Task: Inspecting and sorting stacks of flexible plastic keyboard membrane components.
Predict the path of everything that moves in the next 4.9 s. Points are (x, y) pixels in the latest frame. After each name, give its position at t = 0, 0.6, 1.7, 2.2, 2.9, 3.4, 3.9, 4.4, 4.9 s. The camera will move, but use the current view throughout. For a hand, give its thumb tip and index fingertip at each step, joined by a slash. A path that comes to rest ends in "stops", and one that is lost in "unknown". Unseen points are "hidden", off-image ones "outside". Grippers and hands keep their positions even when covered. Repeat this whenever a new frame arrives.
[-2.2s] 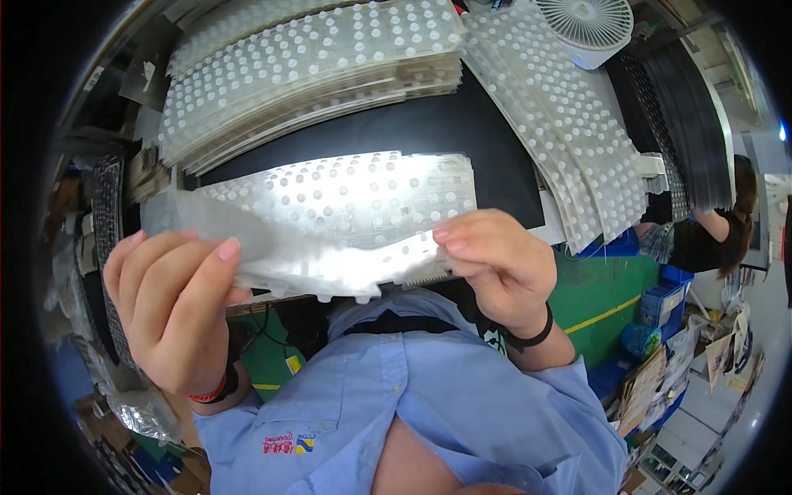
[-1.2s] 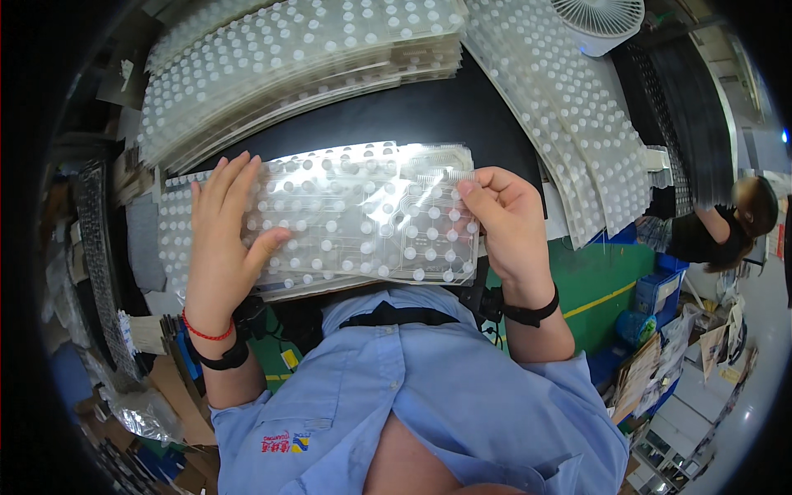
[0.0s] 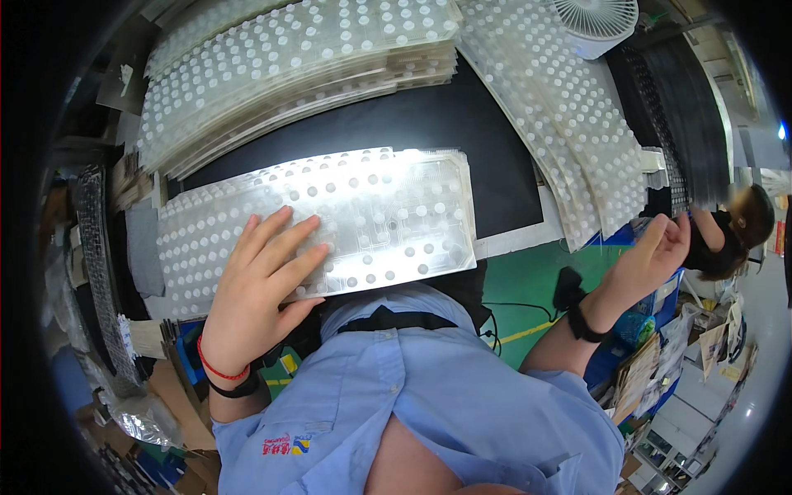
clear dotted keyboard membrane: (319, 225) (328, 250) (322, 246) (299, 242) (302, 239) (301, 238) (397, 109) (579, 121) (571, 109)
clear dotted keyboard membrane: hidden hidden hidden hidden hidden hidden (316, 223) (316, 223) (344, 268)
left hand: (308, 305)/(320, 250) (320, 315)/(343, 276) (297, 308)/(316, 267) (280, 298)/(290, 254) unknown
right hand: (670, 222)/(681, 219) (479, 236)/(492, 208) (463, 208)/(470, 176) (429, 192)/(436, 150) (434, 204)/(462, 132) (443, 213)/(467, 139) (608, 203)/(613, 179) (661, 227)/(665, 215) (454, 297)/(474, 209)

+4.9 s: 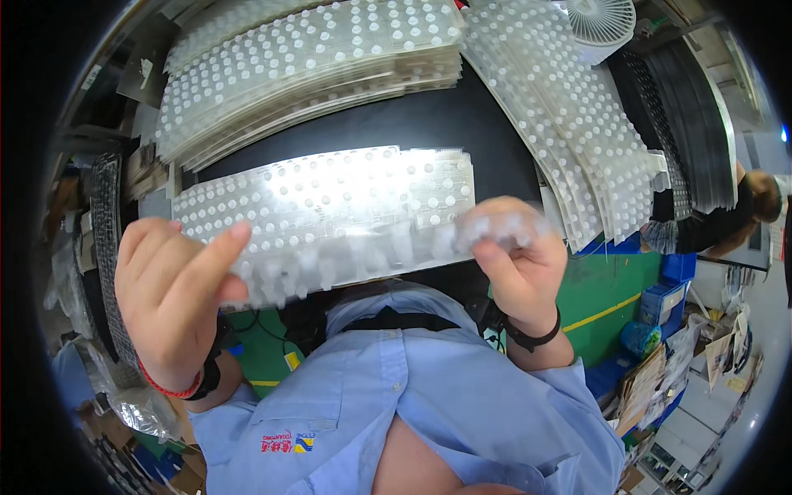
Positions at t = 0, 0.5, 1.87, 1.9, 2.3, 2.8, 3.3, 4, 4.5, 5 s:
clear dotted keyboard membrane: (353, 257) (334, 222) (598, 98) (605, 103) (576, 112) stops
clear dotted keyboard membrane: (322, 204) (322, 204) (322, 204) (322, 204) (322, 204) (340, 225) (349, 221) (333, 220) (324, 209) (372, 189)
left hand: (249, 282)/(239, 225) (333, 295)/(337, 221) (331, 284)/(331, 222) (333, 283)/(339, 221) (320, 279)/(332, 241) (342, 297)/(356, 257) (339, 294)/(354, 253) (314, 285)/(324, 241) (317, 275)/(326, 230) (320, 275)/(317, 231)
right hand: (456, 284)/(476, 200) (485, 192)/(459, 199) (647, 219)/(651, 205) (658, 225)/(661, 212) (665, 232)/(680, 227) (489, 202)/(483, 222) (482, 208)/(481, 220) (467, 191)/(460, 206) (465, 177)/(458, 188) (553, 206)/(552, 185)

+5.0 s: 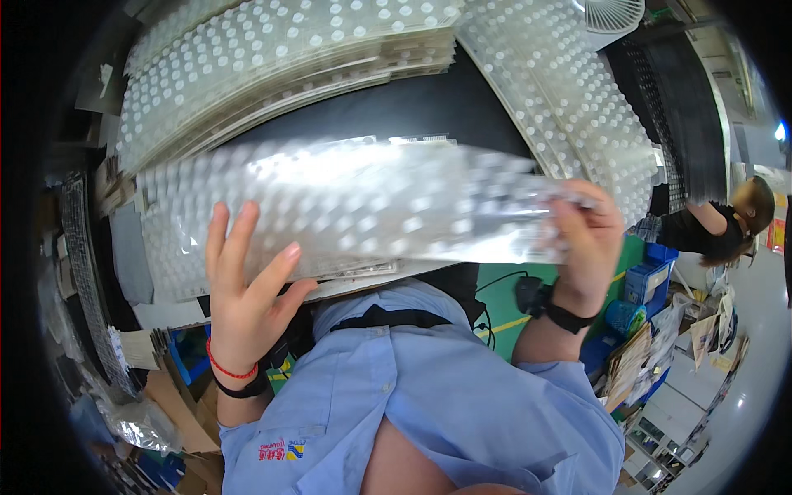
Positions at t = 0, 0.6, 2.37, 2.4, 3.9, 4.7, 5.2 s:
clear dotted keyboard membrane: (359, 204) (605, 121) (605, 121) (605, 121) hidden hidden hidden
clear dotted keyboard membrane: hidden (316, 215) (420, 199) (429, 197) (604, 122) (591, 110) (591, 110)
left hand: (304, 288)/(297, 245) (275, 277)/(280, 250) (237, 245)/(203, 225) (238, 244)/(206, 225) (287, 264)/(297, 238) (322, 292)/(326, 279) (321, 291)/(324, 278)
right hand: (555, 206)/(555, 184) (674, 233)/(684, 232) (622, 215)/(627, 199) (632, 217)/(636, 202) (663, 222)/(663, 203) (492, 177)/(466, 208) (463, 196)/(459, 207)

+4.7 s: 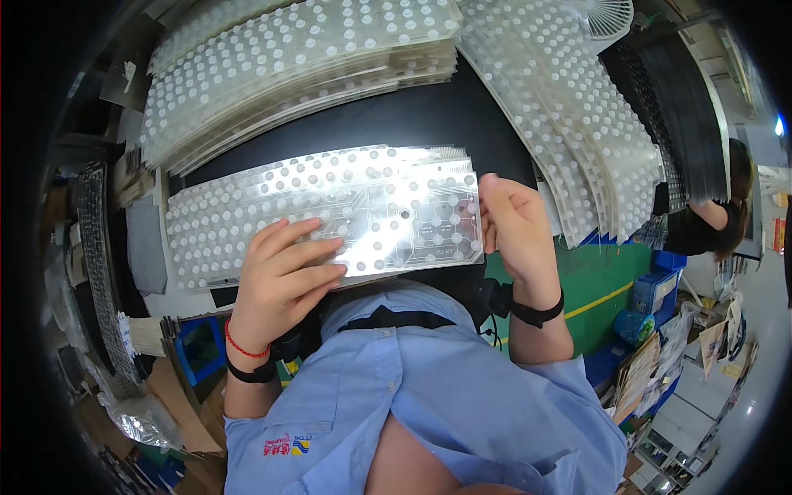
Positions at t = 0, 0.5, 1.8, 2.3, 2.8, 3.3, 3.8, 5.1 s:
clear dotted keyboard membrane: (324, 223) (324, 224) (585, 107) stops
clear dotted keyboard membrane: hidden hidden (326, 216) (333, 237) (330, 214) stops
left hand: (330, 285)/(335, 271) (329, 284)/(332, 271) (311, 280)/(309, 237) (322, 300)/(322, 263) (314, 276)/(308, 232) (314, 276)/(307, 233) unknown
right hand: (489, 176)/(466, 206) (463, 194)/(460, 205) (652, 224)/(652, 209) (490, 203)/(483, 216) (468, 173)/(462, 184) (468, 161)/(464, 178) (461, 164)/(459, 178) (464, 177)/(483, 128)

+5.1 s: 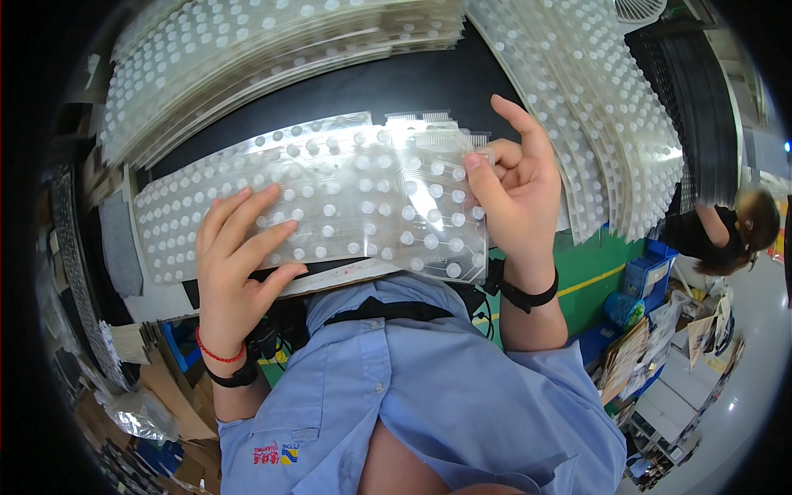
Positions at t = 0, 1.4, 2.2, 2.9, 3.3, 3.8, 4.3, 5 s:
clear dotted keyboard membrane: (312, 204) (244, 187) (240, 18) (238, 19) (202, 42) (219, 192) (263, 198) (272, 194)
left hand: (294, 272)/(286, 226) (112, 244)/(96, 216) (118, 88)/(115, 82) (124, 88)/(118, 82) (111, 123)/(109, 99) (111, 234)/(93, 224) (153, 255)/(134, 241) (160, 254)/(144, 230)
right hand: (468, 164)/(493, 106) (587, 106)/(576, 86) outside outside (512, 22)/outside (499, 168)/(551, 106) (480, 195)/(517, 149) (481, 181)/(501, 146)

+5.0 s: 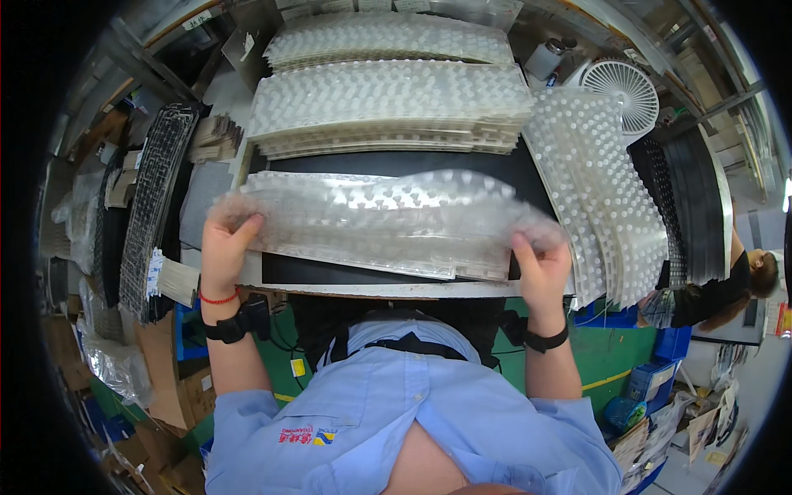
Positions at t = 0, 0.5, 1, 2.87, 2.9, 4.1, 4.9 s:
clear dotted keyboard membrane: (390, 210) (395, 87) (381, 89) (393, 100) stops
clear dotted keyboard membrane: (370, 231) (370, 231) (370, 231) (427, 229) (422, 223) (402, 225) (402, 228)
left hand: (258, 224)/(251, 200) (275, 96)/(246, 79) (279, 125)/(252, 98) (248, 186)/(256, 164) (247, 179)/(255, 155) (372, 244)/(377, 197) (371, 245)/(377, 198)
right hand: (517, 241)/(532, 220) (513, 79)/(522, 58) (479, 119)/(519, 68) (531, 251)/(520, 256) (530, 248)/(519, 258) (512, 227)/(504, 242) (503, 237)/(516, 211)

